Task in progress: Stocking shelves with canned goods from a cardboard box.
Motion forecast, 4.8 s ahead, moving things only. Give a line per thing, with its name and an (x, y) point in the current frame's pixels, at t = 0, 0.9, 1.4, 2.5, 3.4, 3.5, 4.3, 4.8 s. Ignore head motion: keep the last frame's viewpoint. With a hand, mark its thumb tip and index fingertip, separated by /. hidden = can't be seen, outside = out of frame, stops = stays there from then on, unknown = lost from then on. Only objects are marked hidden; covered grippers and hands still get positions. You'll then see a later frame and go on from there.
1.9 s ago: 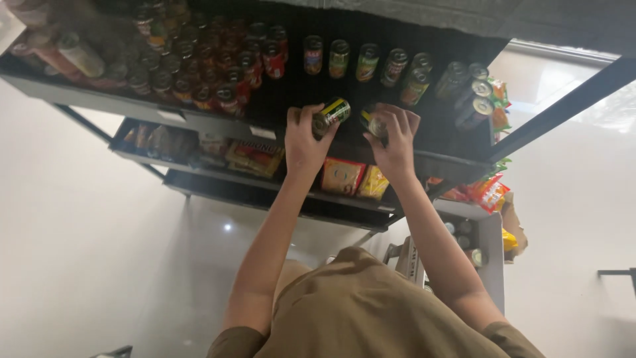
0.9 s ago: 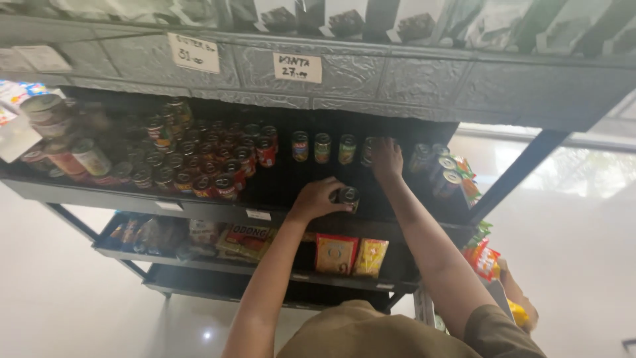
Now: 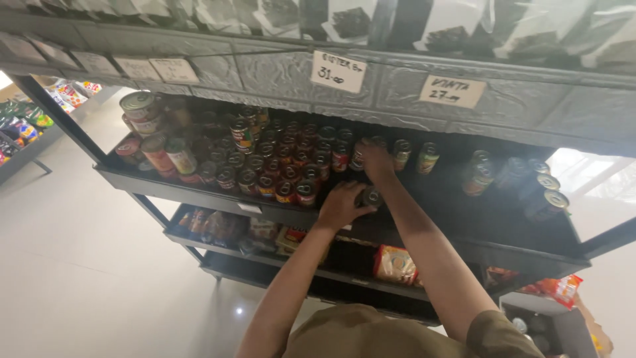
green and yellow sardine can: hidden hidden (344, 191) (358, 167) (368, 165) (370, 167) (365, 184) (365, 184)
green and yellow sardine can: (372, 198) (353, 191) (356, 166) (360, 158) stops
dark-labelled sardine can: (359, 156) (361, 138) stops
left hand: (375, 210)/(365, 186) (359, 205)/(352, 182) (349, 203)/(348, 170) (358, 178)/(350, 155) (365, 157)/(370, 157) (366, 157)/(366, 149) (381, 238)/(388, 226) outside
right hand: (370, 157)/(358, 146) (391, 190)/(388, 179) (361, 172)/(367, 157) (366, 169)/(372, 160) (367, 170)/(386, 152) (370, 169)/(385, 153) (404, 242)/(401, 226) outside

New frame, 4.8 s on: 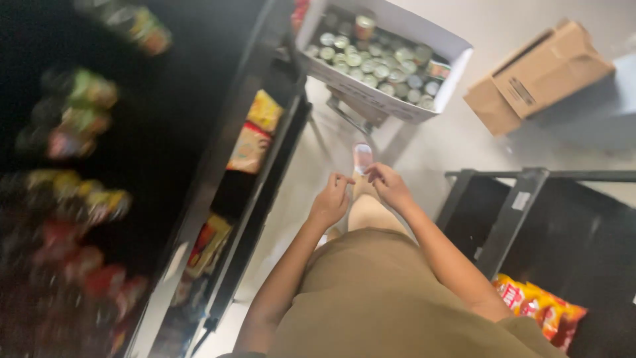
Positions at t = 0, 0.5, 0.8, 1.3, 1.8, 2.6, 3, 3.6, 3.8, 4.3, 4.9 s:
Young's Town sardine can: hidden hidden (370, 54) (373, 71) (378, 62) (392, 115) (364, 134) (271, 164) (237, 198) (175, 250) (159, 222)
green and yellow sardine can: hidden hidden (389, 88) (389, 88) (396, 90) (416, 103) (416, 102) (299, 106) (236, 120) (139, 174) (107, 180)
left hand: (347, 195)/(352, 183) (377, 149)/(378, 142) (390, 100)/(386, 80) (372, 93)/(366, 70) (376, 87)/(374, 68) (390, 129)/(372, 115) (351, 120)/(358, 118) (236, 146)/(276, 138) (198, 184)/(237, 169) (128, 251)/(163, 215) (128, 214)/(139, 191)
right hand: (376, 180)/(367, 172) (427, 121)/(420, 116) (433, 109)/(427, 102) (444, 117)/(439, 111) (407, 86)/(402, 72) (423, 104)/(431, 89) (439, 92)/(428, 80) (320, 84)/(315, 80) (254, 106)/(248, 90) (143, 178)/(128, 157) (155, 204)/(134, 180)

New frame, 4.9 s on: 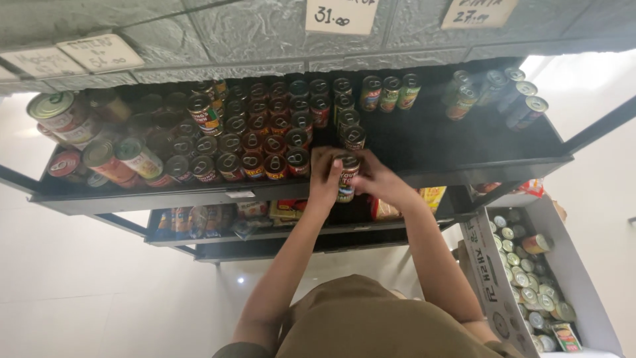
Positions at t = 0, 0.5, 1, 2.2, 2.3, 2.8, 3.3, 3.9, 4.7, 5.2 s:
Young's Town sardine can: (347, 177) (360, 157) (360, 158) (360, 153) (360, 153) (360, 153) (360, 153) (357, 141) (373, 155) (373, 155)
green and yellow sardine can: (353, 137) (353, 139) (348, 140) hidden hidden hidden hidden (352, 123) (367, 138) (367, 138)
left hand: (336, 158)/(341, 157) (342, 147)/(357, 127) (344, 143)/(347, 135) (344, 121)/(341, 116) (340, 121)/(336, 118) (341, 104)/(345, 109) (345, 109)/(344, 111) (350, 119)/(345, 117) (418, 248)/(425, 236) (485, 301)/(489, 299)
right hand: (353, 169)/(356, 150) (355, 168)/(369, 149) (352, 167)/(364, 151) (350, 136)/(355, 121) (353, 130)/(358, 120) (354, 112)/(355, 101) (361, 113)/(359, 111) (359, 123)/(367, 117) (438, 252)/(435, 236) (535, 309)/(531, 301)

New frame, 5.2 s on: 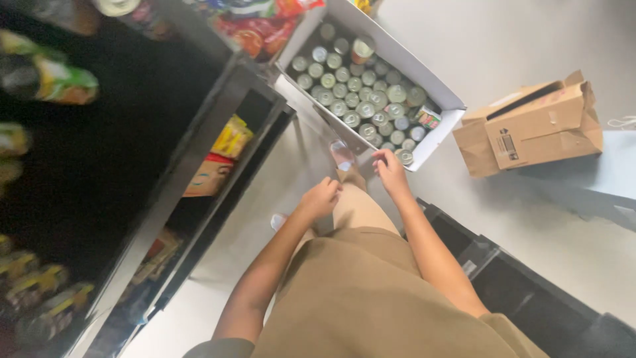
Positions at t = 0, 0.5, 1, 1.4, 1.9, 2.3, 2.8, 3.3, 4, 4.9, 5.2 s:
blue and white bean can: hidden (355, 113) (347, 113) (350, 109) (355, 103) (343, 121) (189, 202) (107, 188) (104, 159) (105, 138) (129, 119)
blue and white bean can: hidden (373, 110) (373, 110) (359, 120) (373, 105) (329, 128) (206, 192) hidden hidden hidden hidden
blue and orange labelled can: hidden (382, 123) (382, 123) (382, 123) (383, 118) (403, 85) (227, 170) (91, 129) (60, 123) outside outside
bright green can: hidden (379, 117) (377, 130) (381, 129) (379, 114) (378, 97) hidden hidden hidden hidden hidden
left hand: (337, 196)/(339, 189) (370, 154)/(370, 146) (350, 132)/(350, 113) (352, 146)/(348, 124) (370, 127)/(358, 108) (325, 120)/(334, 120) (147, 207)/(196, 175) (77, 186)/(91, 175) (109, 138)/(94, 143) (133, 108)/(97, 120) (97, 96)/(99, 100)
right hand: (379, 162)/(374, 156) (395, 131)/(394, 111) (378, 148)/(373, 131) (385, 147)/(378, 132) (374, 141)/(374, 119) (401, 99)/(401, 81) (272, 143)/(245, 101) (112, 48)/(132, 47) (150, 68)/(102, 36) (153, 88)/(122, 83) (152, 102)/(150, 77)

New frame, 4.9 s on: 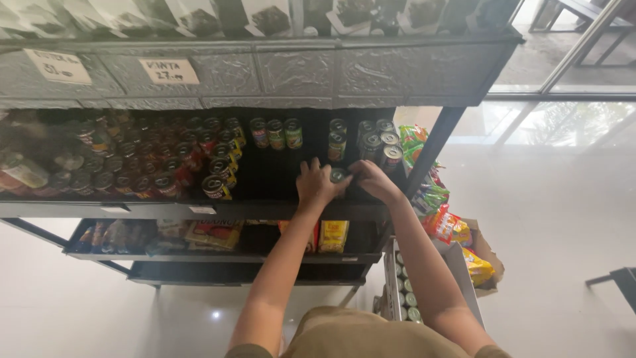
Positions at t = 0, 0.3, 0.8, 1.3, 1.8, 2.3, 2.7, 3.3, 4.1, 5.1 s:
blue and white bean can: (338, 179) (348, 182) (369, 171) (367, 172) (365, 175) (368, 166) (373, 158) stops
blue and white bean can: hidden hidden (337, 181) (333, 182) (333, 182) (333, 181) (335, 181) (341, 176) (365, 171) (373, 168)
left hand: (350, 181)/(326, 170) (344, 164)/(335, 165) (335, 166)/(333, 165) (322, 161)/(324, 168) (322, 162)/(324, 170) (323, 161)/(326, 173) (330, 163)/(328, 170) (349, 190)/(334, 166) (351, 180)/(354, 165) (372, 133)/(366, 120)
right hand: (360, 182)/(350, 169) (349, 186)/(361, 177) (370, 182)/(373, 160) (374, 175)/(371, 156) (368, 178)/(362, 164) (372, 170)/(374, 156) (376, 169)/(378, 152) (369, 179)/(372, 180) (373, 183)/(371, 168) (372, 176)/(382, 162)

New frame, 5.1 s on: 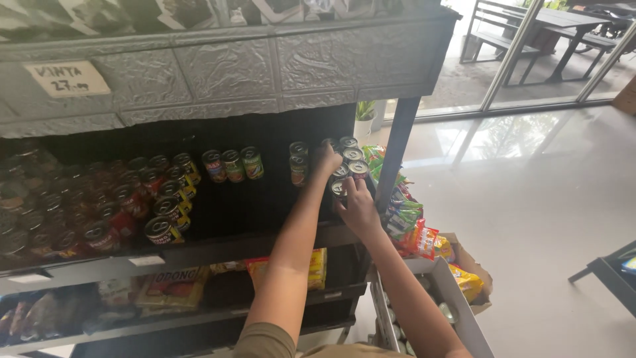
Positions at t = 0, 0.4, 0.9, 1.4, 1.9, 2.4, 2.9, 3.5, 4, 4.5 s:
blue and white bean can: (339, 191) (340, 191) (339, 203) (351, 205) stops
blue, white and red can: hidden hidden hidden hidden outside outside outside outside outside (397, 238)
left hand: (334, 155)/(327, 143) (338, 155)/(324, 141) (334, 193)/(327, 175) (335, 219)/(331, 200) outside outside outside outside outside/(465, 336) (404, 255)/(396, 226)
right hand: (338, 201)/(346, 185) (339, 203)/(345, 188) (338, 214)/(342, 192) (362, 264)/(358, 250) outside outside outside outside (450, 341)/(436, 342) (397, 255)/(400, 224)

